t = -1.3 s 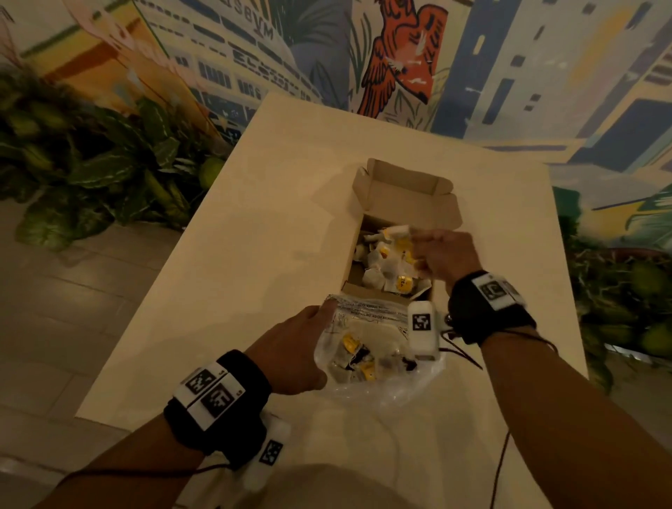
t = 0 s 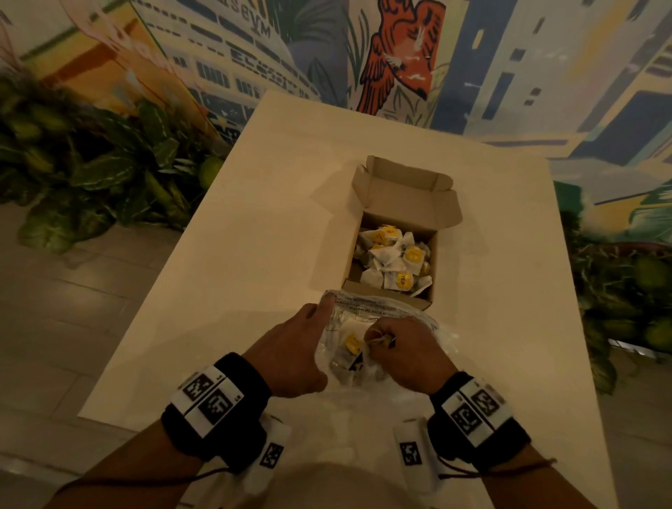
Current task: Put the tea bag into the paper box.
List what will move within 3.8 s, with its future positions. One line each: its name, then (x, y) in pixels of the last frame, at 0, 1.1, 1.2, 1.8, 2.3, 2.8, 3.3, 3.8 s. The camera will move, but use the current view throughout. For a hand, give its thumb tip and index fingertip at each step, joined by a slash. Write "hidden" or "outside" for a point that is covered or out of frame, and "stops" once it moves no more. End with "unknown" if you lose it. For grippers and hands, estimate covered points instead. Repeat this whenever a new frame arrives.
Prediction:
clear plastic bag: (370, 338) (376, 350) (368, 345) (384, 340) (369, 340) (367, 336) (357, 325) (353, 327)
white tea bag with yellow tag: (380, 340) (410, 249) (418, 249) stops
bunch of white tea bags with yellow tags: (350, 352) (350, 352) (350, 352) (348, 344) (345, 340) (342, 351) (338, 346) (366, 337)
left hand: (332, 379)/(333, 289) (333, 381)/(334, 290) (334, 381)/(337, 289) (331, 379)/(339, 290) (322, 380)/(329, 293) (320, 379)/(324, 289) (311, 367)/(316, 277) (322, 369)/(322, 281)
right hand: (374, 343)/(367, 344) (407, 259)/(403, 256) (381, 335)/(376, 340) (338, 374)/(333, 367) (347, 366)/(340, 351) (350, 360)/(341, 344) (333, 354)/(332, 338) (368, 342)/(367, 318)

